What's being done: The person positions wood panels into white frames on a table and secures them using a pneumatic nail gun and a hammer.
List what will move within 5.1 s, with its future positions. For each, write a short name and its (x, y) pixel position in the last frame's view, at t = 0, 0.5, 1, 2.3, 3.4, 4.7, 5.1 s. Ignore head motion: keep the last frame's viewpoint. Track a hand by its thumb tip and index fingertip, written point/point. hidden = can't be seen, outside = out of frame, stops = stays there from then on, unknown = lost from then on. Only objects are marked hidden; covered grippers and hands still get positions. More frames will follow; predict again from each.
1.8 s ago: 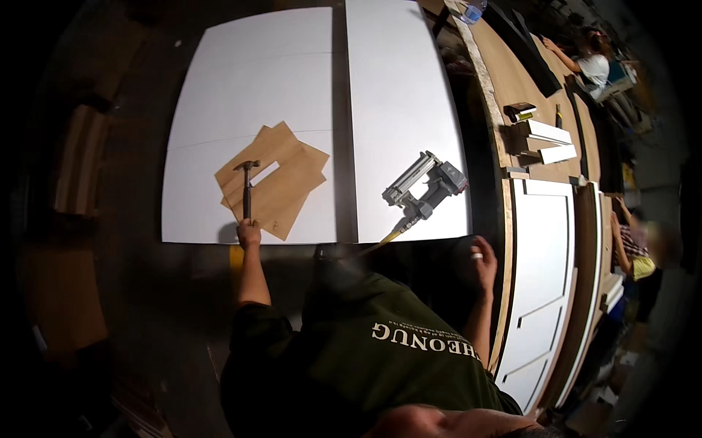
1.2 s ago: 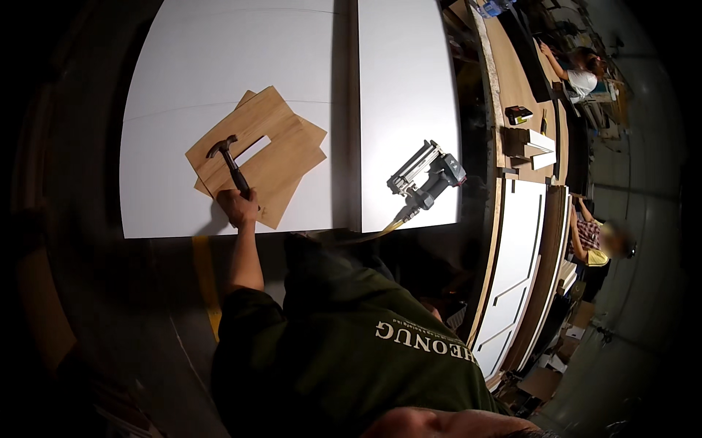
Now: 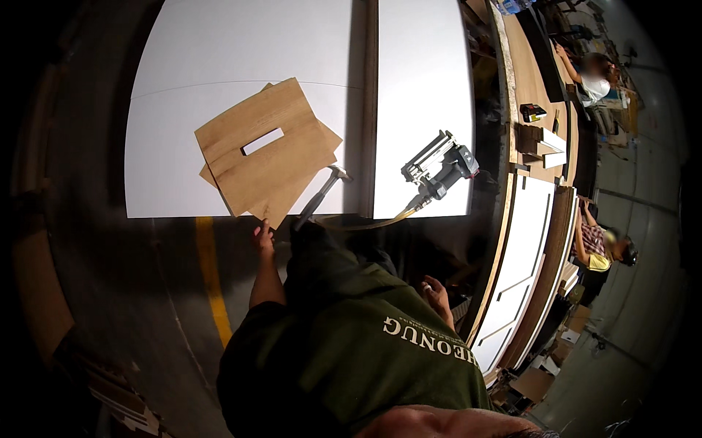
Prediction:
wood panel with white handle: (260, 145) (265, 141) (252, 125) (499, 229) (519, 225) (527, 229) (527, 229)
wood panel with white handle: (327, 140) (215, 176) (294, 157) (487, 336) (493, 342) (471, 374) (469, 373)
left hand: (262, 219)/(259, 225) (252, 203)/(255, 213) (240, 190)/(242, 182) (486, 211)/(487, 211) (509, 232)/(520, 218) (497, 283)/(510, 280) (470, 326)/(480, 324)
right hand: (422, 285)/(425, 277) (419, 277)/(421, 267) (403, 265)/(406, 256) (471, 355)/(471, 349) (473, 370)/(469, 364) (446, 393)/(444, 387) (446, 385)/(442, 381)

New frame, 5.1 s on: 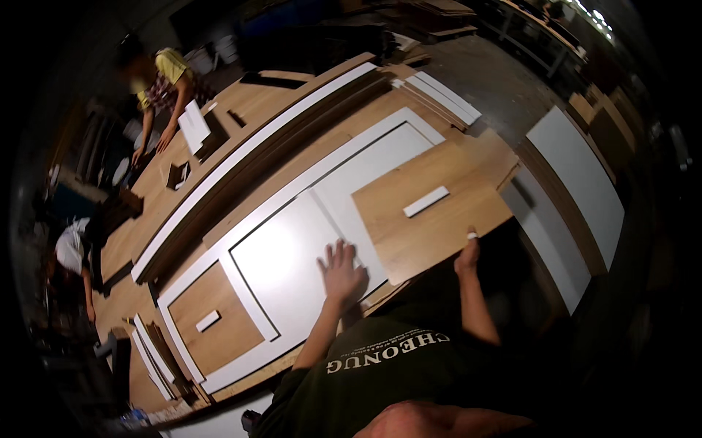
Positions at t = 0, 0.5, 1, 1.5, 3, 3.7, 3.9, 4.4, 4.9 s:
wood panel with white handle: (429, 206) (371, 204) (395, 180) stops
short white divider strip: (337, 227) (307, 252) (341, 216) (348, 214) (355, 212) stops
left hand: (359, 269)/(346, 245) (325, 286)/(300, 271) (379, 243)/(346, 226) (382, 252)/(348, 232) (270, 319)/(246, 317) outside/(196, 434) outside (290, 333)/(265, 312) (265, 342)/(245, 331)
right hand: (467, 225)/(462, 219) (378, 263)/(383, 235) (386, 239)/(383, 216) (388, 231)/(387, 209) (288, 293)/(281, 266) (280, 314)/(267, 282) (281, 313)/(267, 281) (284, 312)/(272, 283) (289, 299)/(273, 272)

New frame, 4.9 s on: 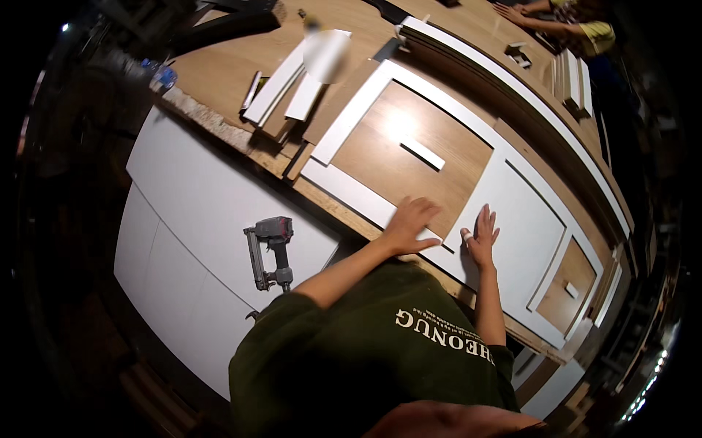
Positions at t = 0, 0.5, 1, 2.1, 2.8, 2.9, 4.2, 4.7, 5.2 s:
gray pneumatic nail gun: (272, 251) (265, 251) (263, 249) (489, 121) (477, 136) (476, 135) (483, 128) (480, 132) (465, 106)
left hand: (423, 238)/(421, 208) (287, 233)/(262, 231) (268, 251)/(255, 247) (456, 136)/(450, 124) (463, 148)/(457, 140) (462, 148)/(455, 139) (462, 139)/(459, 134) (459, 141)/(456, 136) (443, 123)/(438, 117)
right hand: (459, 232)/(481, 207) (447, 227)/(469, 203) (452, 220)/(472, 201) (446, 227)/(462, 201) (444, 225)/(461, 199) stops

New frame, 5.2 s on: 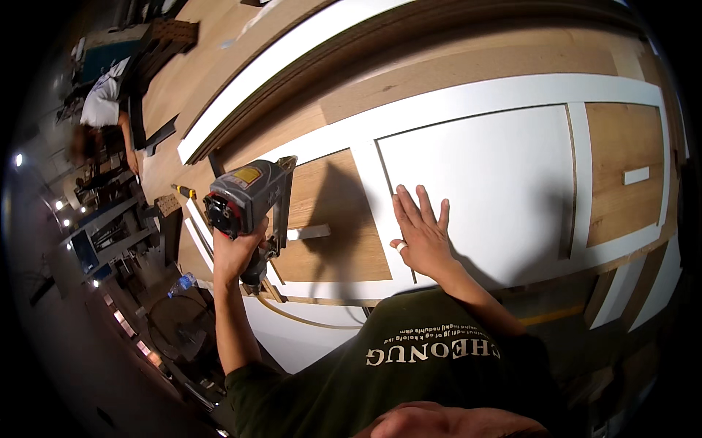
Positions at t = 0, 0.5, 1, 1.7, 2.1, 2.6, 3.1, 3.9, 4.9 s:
gray pneumatic nail gun: (248, 205) (292, 256) (280, 253) (257, 246) (213, 193) (266, 191) (264, 186) (313, 296) (346, 251)
left hand: (267, 221)/(261, 217) (301, 266)/(296, 259) (315, 222)/(311, 212) (272, 265)/(265, 257) (238, 217)/(228, 198) (278, 207)/(273, 203) (275, 200)/(272, 200) (326, 304)/(320, 298) (361, 263)/(354, 262)
right hand: (396, 242)/(396, 198) (397, 232)/(405, 184) (391, 226)/(392, 181) (396, 234)/(399, 188) (400, 238)/(401, 194) unknown

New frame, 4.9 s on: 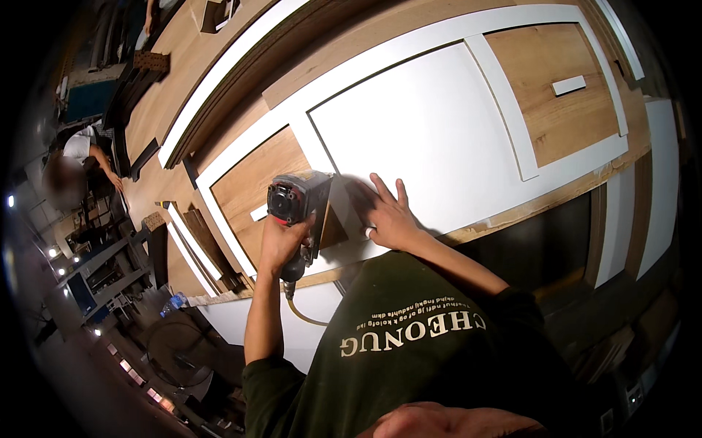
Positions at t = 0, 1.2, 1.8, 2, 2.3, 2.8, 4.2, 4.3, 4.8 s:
gray pneumatic nail gun: (297, 208) (287, 218) (298, 249) (322, 268) (334, 267) (331, 269) (345, 301) stops
left hand: (312, 217)/(306, 219) (300, 227)/(295, 230) (313, 261)/(309, 256) (333, 283)/(329, 275) (345, 283)/(341, 279) (343, 282)/(339, 280) (355, 316)/(349, 311) stops
right hand: (372, 232)/(357, 202) (367, 230)/(356, 203) (372, 222)/(356, 196) (385, 214)/(355, 194) (386, 214)/(354, 193) (369, 218)/(353, 194) (374, 215)/(364, 182) (379, 208)/(370, 174) (383, 209)/(374, 177)

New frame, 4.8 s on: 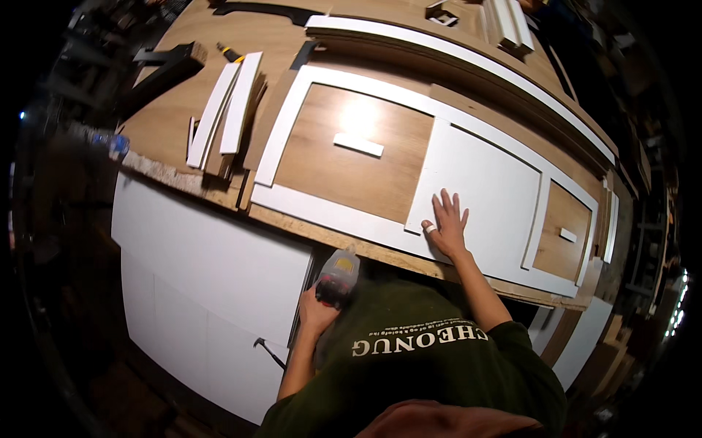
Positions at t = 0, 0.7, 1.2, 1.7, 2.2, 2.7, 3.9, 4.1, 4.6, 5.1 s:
gray pneumatic nail gun: (338, 278) (435, 265) (504, 271) (504, 241) (522, 221) (541, 169) (540, 156) stops
left hand: (338, 298)/(330, 291) (446, 290)/(432, 271) (511, 291)/(499, 275) (509, 260)/(500, 250) (527, 239)/(519, 229) (544, 185)/(536, 179) (540, 167)/(533, 166) (538, 169)/(532, 168) (542, 172)/(537, 168) (543, 171)/(539, 169)
right hand: (421, 224)/(431, 197) (520, 227)/(533, 212) (512, 262)/(522, 225) (512, 262)/(520, 229) (517, 259)/(523, 232) (513, 267)/(525, 237) (511, 279)/(514, 254) (508, 280)/(511, 255) stops

